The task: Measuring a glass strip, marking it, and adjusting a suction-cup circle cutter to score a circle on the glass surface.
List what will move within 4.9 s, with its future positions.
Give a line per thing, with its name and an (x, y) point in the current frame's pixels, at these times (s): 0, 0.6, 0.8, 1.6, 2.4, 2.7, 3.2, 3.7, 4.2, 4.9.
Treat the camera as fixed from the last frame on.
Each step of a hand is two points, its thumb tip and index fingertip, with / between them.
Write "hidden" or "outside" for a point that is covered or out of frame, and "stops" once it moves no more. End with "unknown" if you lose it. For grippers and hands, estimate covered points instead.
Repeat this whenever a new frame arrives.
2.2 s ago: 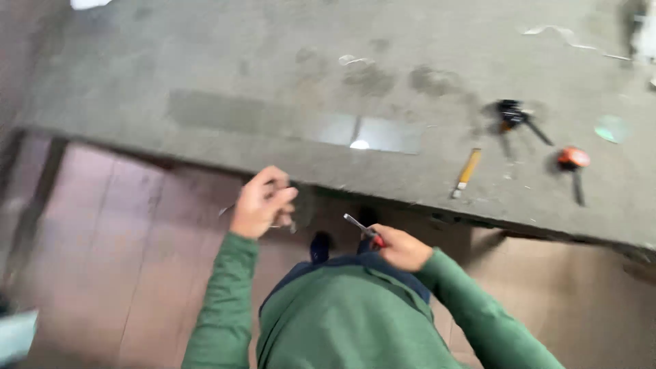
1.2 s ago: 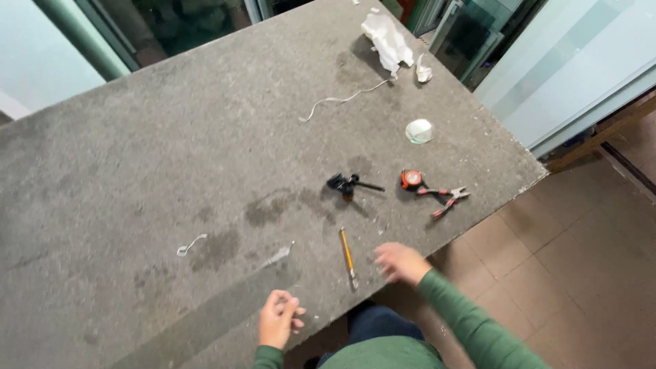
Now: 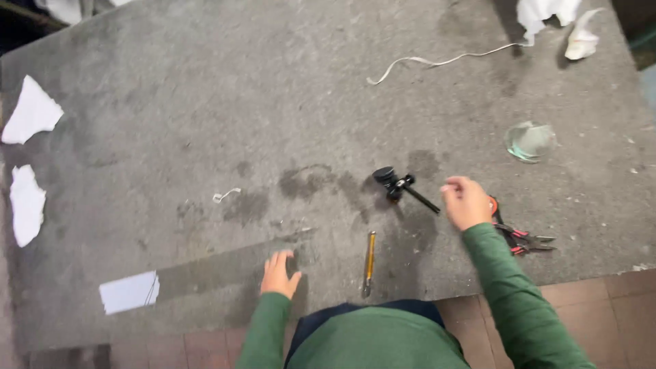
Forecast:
black suction-cup circle cutter: (398, 186) (422, 220) (442, 240) (470, 272) (413, 265) (403, 278) (364, 279) (385, 257) (385, 255) (386, 251)
yellow pen-style glass cutter: (369, 262) (369, 262) (369, 262) (367, 203) (377, 133) stops
long clear glass strip: (208, 274) (195, 286) (206, 288) (219, 290) (241, 271) (251, 277) (268, 271) stops
left hand: (298, 276)/(291, 258) (291, 278)/(289, 243) (306, 278)/(305, 240) (361, 223)/(361, 204) (320, 274)/(318, 237) (340, 282)/(337, 235) (357, 287)/(368, 255) (368, 266)/(373, 244) (368, 266)/(368, 240) (371, 264)/(369, 234)
right hand: (447, 186)/(451, 181) (434, 243)/(428, 243) (453, 269)/(444, 267) (483, 304)/(470, 301) (434, 294)/(420, 293) (423, 309)/(410, 308) (389, 298)/(381, 308) (411, 259)/(411, 264) (418, 249)/(416, 247) (414, 245)/(413, 240)

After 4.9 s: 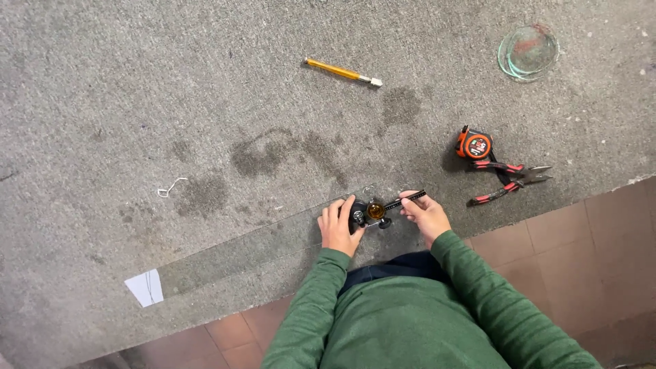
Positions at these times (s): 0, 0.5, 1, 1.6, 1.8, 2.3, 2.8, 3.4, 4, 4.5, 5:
left hand: (360, 228)/(353, 199) (358, 228)/(354, 202) (357, 225)/(352, 201) (347, 208)/(352, 196) (349, 207)/(351, 197) (355, 213)/(351, 195) (359, 228)/(355, 203) (362, 227)/(358, 204) stops
right hand: (403, 201)/(402, 194) (403, 203)/(402, 195) (402, 208)/(402, 200) (405, 217)/(404, 213) (406, 216)/(404, 212) (403, 209)/(403, 204) stops

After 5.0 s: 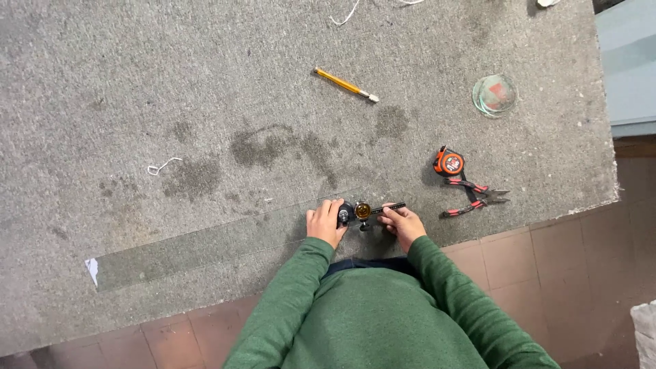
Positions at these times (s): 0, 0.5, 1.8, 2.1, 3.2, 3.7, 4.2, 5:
black suction-cup circle cutter: (361, 213) (362, 212) (355, 212) (355, 209) (348, 199) (357, 216) (334, 224) (331, 222)
left hand: (344, 224)/(341, 201) (341, 224)/(341, 200) (344, 221)/(340, 204) (345, 226)/(337, 203) (314, 243)/(316, 212) (310, 243)/(316, 211) (305, 235)/(311, 201) (316, 243)/(311, 193)
right hand: (383, 209)/(384, 205) (384, 215)/(386, 218) (342, 208)/(345, 205) (345, 193)/(349, 195) (356, 186)/(355, 182) (371, 221)/(374, 221) (325, 235)/(327, 245) (339, 240)/(345, 238)

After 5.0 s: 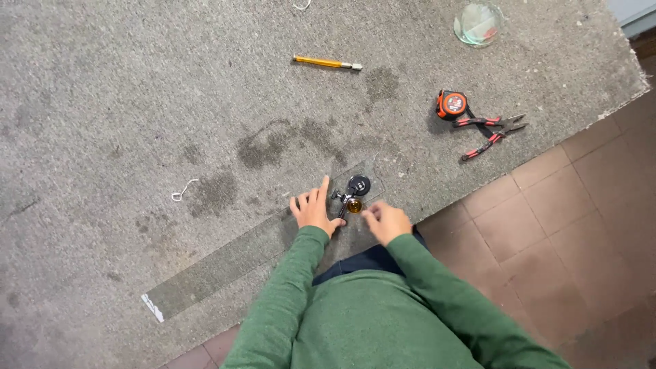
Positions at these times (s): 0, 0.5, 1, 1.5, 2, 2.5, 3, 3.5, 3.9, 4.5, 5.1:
black suction-cup circle cutter: (352, 200) (349, 179) (370, 173) (381, 178) (381, 184) (397, 138) stops
yellow pen-style glass cutter: (327, 63) (327, 63) (327, 63) (327, 63) (327, 63) (327, 63) (317, 60) (399, 146) (402, 182) (393, 183) (388, 209)
left hand: (343, 224)/(324, 176) (327, 168)/(306, 111) (377, 155)/(392, 89) (390, 156)/(390, 108) (369, 191)/(356, 181) (330, 182)/(318, 185) (323, 316)/(326, 328) (296, 314)/(288, 313) (243, 295)/(216, 300) (251, 296)/(219, 298) (252, 295)/(218, 297)
right hand: (364, 214)/(370, 212) (386, 214)/(383, 194) (388, 215)/(384, 192) (406, 202)/(403, 198) (403, 183)/(401, 171) (424, 138)/(425, 141) (326, 80)/(321, 53) (400, 157)/(402, 162) (400, 203)/(400, 205) (392, 207)/(385, 211) (366, 212)/(370, 212)

